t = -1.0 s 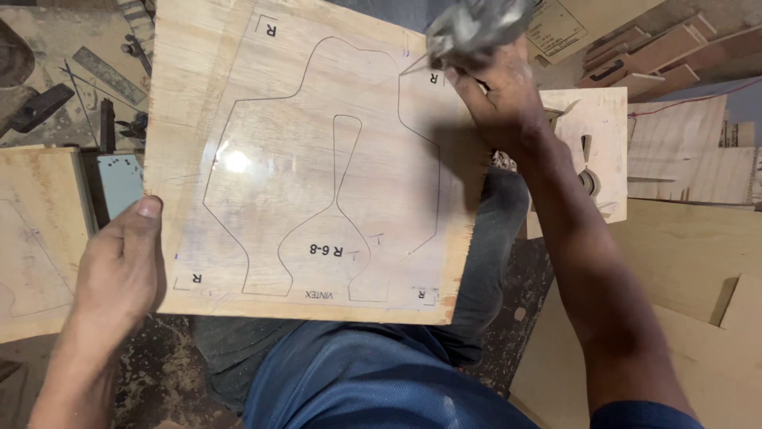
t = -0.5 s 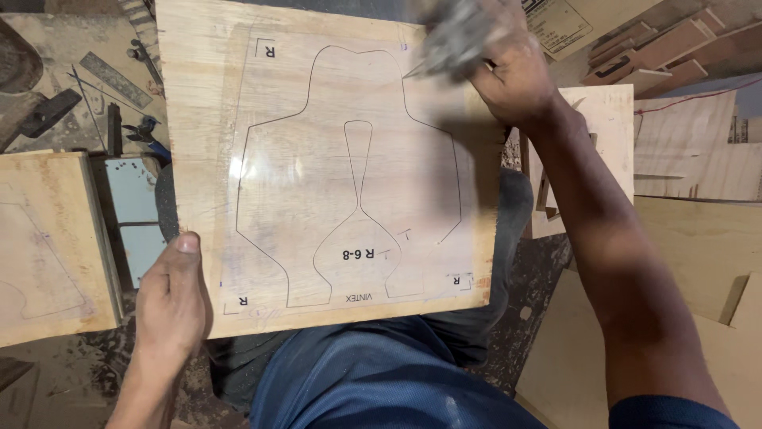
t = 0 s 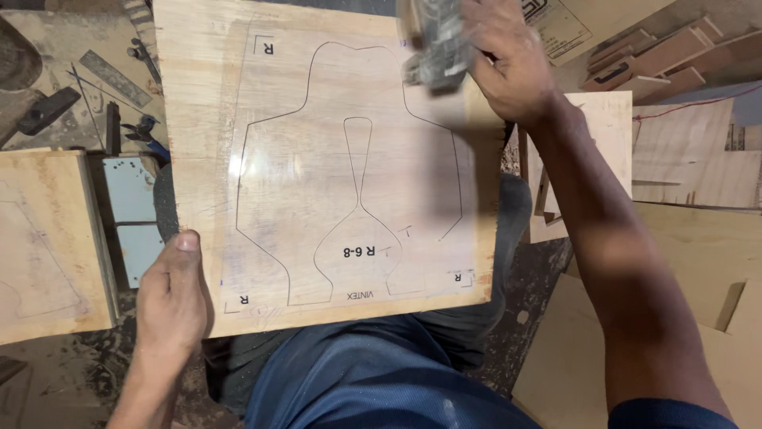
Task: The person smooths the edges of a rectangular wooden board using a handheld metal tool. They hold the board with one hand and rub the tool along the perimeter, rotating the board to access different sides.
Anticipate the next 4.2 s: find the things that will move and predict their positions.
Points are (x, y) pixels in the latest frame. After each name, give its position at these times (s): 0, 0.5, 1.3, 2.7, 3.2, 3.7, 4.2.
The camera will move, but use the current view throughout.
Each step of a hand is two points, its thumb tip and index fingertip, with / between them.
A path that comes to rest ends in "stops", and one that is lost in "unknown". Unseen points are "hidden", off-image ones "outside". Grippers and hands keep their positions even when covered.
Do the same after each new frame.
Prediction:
rectangular plywood board with R 6-8 template: (343, 162) (349, 162) (340, 147) (307, 103) (287, 69) (292, 46) (299, 25)
left hand: (190, 238)/(219, 248) (202, 251)/(226, 262) (189, 225)/(212, 221) (137, 224)/(63, 214) (225, 202)/(214, 177) (191, 155)/(184, 130) (160, 102)/(169, 78)
right hand: (466, 48)/(450, 50) (463, 49)/(450, 63) (467, 23)/(447, 47) (470, 60)/(466, 53) (470, 47)/(458, 53) (472, 69)/(463, 37) (462, 94)/(463, 67)

